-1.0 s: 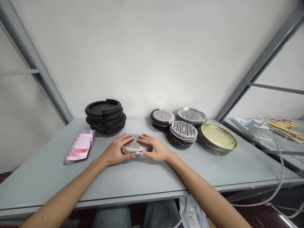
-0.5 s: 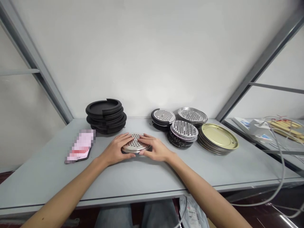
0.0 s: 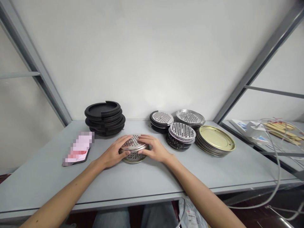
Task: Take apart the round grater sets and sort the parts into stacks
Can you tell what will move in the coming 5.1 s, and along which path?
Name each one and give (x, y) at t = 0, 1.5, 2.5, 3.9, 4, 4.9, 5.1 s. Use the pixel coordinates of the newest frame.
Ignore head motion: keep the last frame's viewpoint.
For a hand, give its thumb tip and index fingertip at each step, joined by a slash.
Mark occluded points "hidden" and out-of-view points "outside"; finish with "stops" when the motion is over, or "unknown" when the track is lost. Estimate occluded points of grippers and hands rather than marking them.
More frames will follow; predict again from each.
silver perforated lid: (134, 144) (190, 112) (189, 115) (192, 115) stops
pale gold round tray: (134, 158) (134, 158) (134, 158) (134, 158) (134, 158) (142, 153) (141, 152)
left hand: (131, 154)/(133, 136) (125, 142)/(128, 134) (128, 148)/(131, 140) (131, 158)/(133, 143) (131, 163)/(133, 143) (131, 152)/(132, 136) (130, 149)/(132, 139)
right hand: (138, 154)/(135, 140) (197, 117)/(201, 118) (194, 123)/(192, 120) (174, 125)/(170, 123) (158, 134)/(155, 133) (145, 140)/(143, 139) (148, 138)/(147, 135)

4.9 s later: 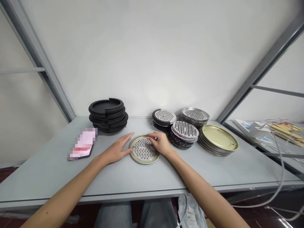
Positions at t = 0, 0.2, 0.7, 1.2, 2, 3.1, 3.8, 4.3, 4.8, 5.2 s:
thin silver grater disc: (144, 149) (143, 148) (143, 147) (144, 147) (144, 147) (141, 145) (138, 145) (138, 146) (140, 140) (138, 140)
pale gold round tray: (144, 150) (143, 149) (143, 148) (144, 147) (144, 148) (142, 146) (139, 146) (139, 147) (140, 150) (140, 147)
left hand: (134, 149)/(135, 133) (133, 145)/(134, 136) (135, 157)/(136, 138) (136, 156)/(137, 136) (135, 156)/(135, 137) (133, 154)/(135, 138) (126, 144)/(134, 134) (130, 145)/(131, 132) (133, 154)/(132, 133) (126, 139)/(132, 136)
right hand: (148, 137)/(145, 137) (150, 135)/(149, 132) (152, 136)/(151, 137) (152, 138)/(151, 139) (153, 137)/(152, 138) (157, 134)/(154, 134) (150, 140)/(148, 140) (148, 142)/(148, 143) (151, 135)/(151, 137) (148, 136)/(149, 139)

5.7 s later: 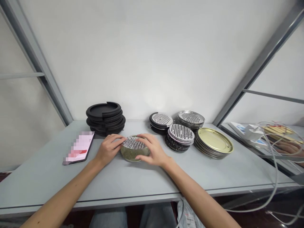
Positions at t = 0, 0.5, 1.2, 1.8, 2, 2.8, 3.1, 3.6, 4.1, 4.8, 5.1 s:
thin silver grater disc: (134, 142) (137, 140) (180, 130) stops
pale gold round tray: (134, 153) (134, 153) (134, 153) (134, 153) (134, 153) (231, 132) (216, 137) (212, 137) (212, 137) (215, 139) (215, 139)
left hand: (122, 143)/(128, 140) (126, 145)/(128, 135) (125, 144)/(127, 141) (128, 153)/(129, 143) (129, 165)/(132, 153) (123, 145)/(125, 148) (124, 145)/(125, 148) stops
right hand: (137, 156)/(136, 142) (150, 142)/(144, 139) (191, 132)/(185, 129) (183, 138)/(181, 133) (173, 144)/(169, 138) (220, 139)/(216, 134) (206, 145)/(205, 140) (205, 133)/(209, 129) (209, 130)/(210, 131) (153, 126)/(153, 117) (158, 125)/(157, 123)

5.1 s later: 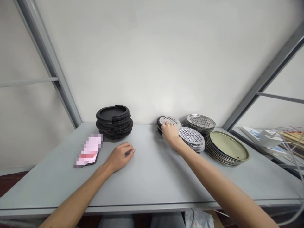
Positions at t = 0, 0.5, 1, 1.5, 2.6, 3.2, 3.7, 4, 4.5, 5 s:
black round plastic holder: (167, 124) (151, 124) (143, 149) (146, 146) (129, 137) (149, 147) (141, 130) (124, 120) (106, 109) (113, 110)
silver perforated lid: (170, 122) (153, 121) (144, 145) hidden (147, 154) (151, 154) stops
left hand: (134, 150)/(134, 154) (132, 146)/(129, 133) (135, 153)/(140, 148) (134, 144)/(133, 138) (115, 139)/(117, 131) (136, 154)/(139, 140) (124, 142)/(132, 136) unknown
right hand: (166, 128)/(165, 126) (159, 136)/(151, 129) (150, 162)/(149, 145) (159, 147)/(153, 142) (150, 166)/(145, 156) (165, 146)/(160, 143) (164, 143)/(169, 129) (163, 142)/(164, 132) (146, 133)/(145, 122) (123, 119)/(124, 108)

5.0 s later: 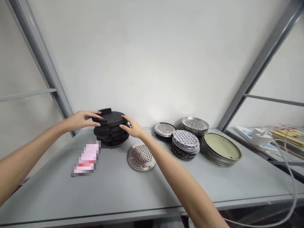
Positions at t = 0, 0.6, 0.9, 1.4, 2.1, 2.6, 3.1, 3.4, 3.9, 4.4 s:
silver perforated lid: (142, 156) (142, 156) (144, 158) (145, 156) (151, 137) (179, 128) (196, 122) stops
left hand: (101, 125)/(102, 119) (100, 126)/(102, 121) (138, 173)/(140, 144) (140, 172)/(142, 146) (123, 143)/(133, 141) (127, 143)/(136, 145) (138, 162)/(140, 156) (139, 166)/(141, 157) (137, 170)/(139, 150) (137, 166)/(137, 147)
right hand: (120, 125)/(120, 115) (134, 139)/(134, 128) (149, 173)/(145, 145) (149, 169)/(146, 145) (165, 136)/(163, 133) unknown

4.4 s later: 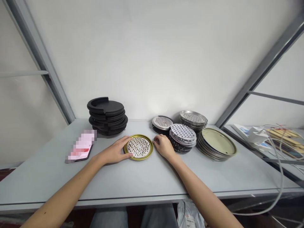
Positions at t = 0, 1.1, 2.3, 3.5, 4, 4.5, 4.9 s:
thin silver grater disc: (139, 147) (140, 151) (140, 151) (141, 150) (140, 151) (142, 157) (142, 157)
bright gold round tray: (139, 148) (140, 151) (140, 151) (141, 151) (140, 151) (142, 157) (142, 158)
left hand: (132, 156)/(133, 138) (136, 163)/(137, 141) (136, 162)/(137, 140) (137, 162)/(139, 139) (137, 163)/(138, 139) (138, 164)/(140, 144) (138, 163)/(139, 144)
right hand: (154, 141)/(154, 141) (150, 142)/(148, 143) (150, 142)/(149, 143) (151, 141)/(149, 142) (151, 140)/(149, 140) (147, 143)/(146, 143) (146, 143)/(145, 145)

